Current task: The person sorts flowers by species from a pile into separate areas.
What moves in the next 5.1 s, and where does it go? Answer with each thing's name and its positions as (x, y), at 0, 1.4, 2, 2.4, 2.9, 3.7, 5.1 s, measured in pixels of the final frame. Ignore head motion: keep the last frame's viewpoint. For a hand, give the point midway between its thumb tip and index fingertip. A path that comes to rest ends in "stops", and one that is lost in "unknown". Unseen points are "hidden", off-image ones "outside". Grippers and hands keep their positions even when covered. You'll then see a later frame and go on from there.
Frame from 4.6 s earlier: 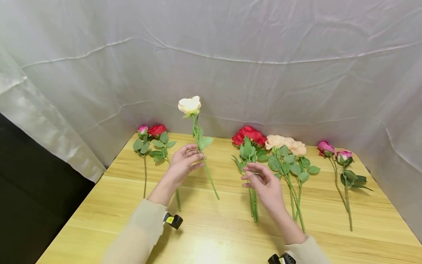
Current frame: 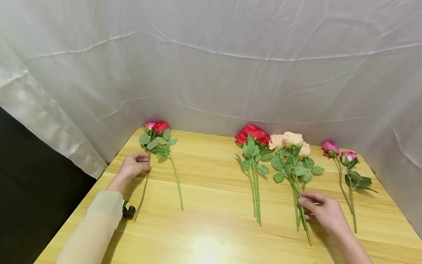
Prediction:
pink rosebud: (149, 159) (157, 155) (171, 149) (195, 147) (222, 151) (239, 158) (305, 165)
left hand: (152, 162) (158, 152) (176, 148) (197, 146) (224, 150) (239, 156) (179, 153)
right hand: (301, 197) (301, 180) (277, 167) (256, 164) (237, 172) (239, 178) (302, 187)

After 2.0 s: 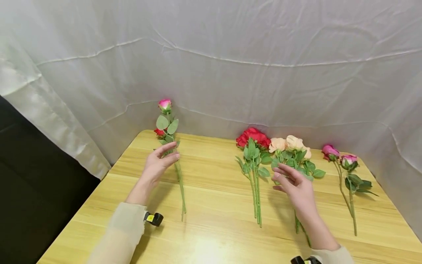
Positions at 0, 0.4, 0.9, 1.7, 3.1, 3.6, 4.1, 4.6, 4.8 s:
pink rosebud: (173, 150) (197, 148) (223, 152) (240, 159) (305, 165) (336, 172) (357, 185) (353, 189) (351, 188)
red rose: (175, 166) (175, 166) (175, 166) (175, 166) (175, 166) (175, 166) (175, 166) (175, 166) (181, 159)
left hand: (178, 149) (199, 148) (225, 152) (240, 157) (181, 155) (175, 158) (174, 162) (178, 163) (179, 163)
right hand: (277, 168) (256, 166) (237, 173) (239, 180) (302, 189) (332, 196) (354, 206) (357, 210) (354, 211)

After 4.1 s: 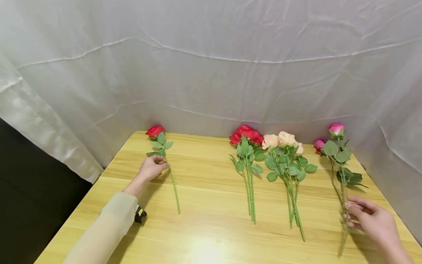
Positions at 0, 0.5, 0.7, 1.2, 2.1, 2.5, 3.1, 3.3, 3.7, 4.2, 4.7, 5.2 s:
red rose: (168, 162) (168, 162) (169, 161) (165, 160) (165, 161) (169, 162) (189, 158) (200, 159) (221, 159) (232, 163) (239, 163) (245, 166)
left hand: (168, 162) (172, 163) (172, 163) (169, 163) (170, 158) (174, 155) (196, 155) (206, 155) (226, 157) (235, 159) (241, 158) (246, 165)
right hand: (345, 199) (348, 203) (345, 204) (349, 201) (339, 187) (326, 179) (284, 172) (268, 174) (240, 181) (237, 185) (243, 184) (248, 186)

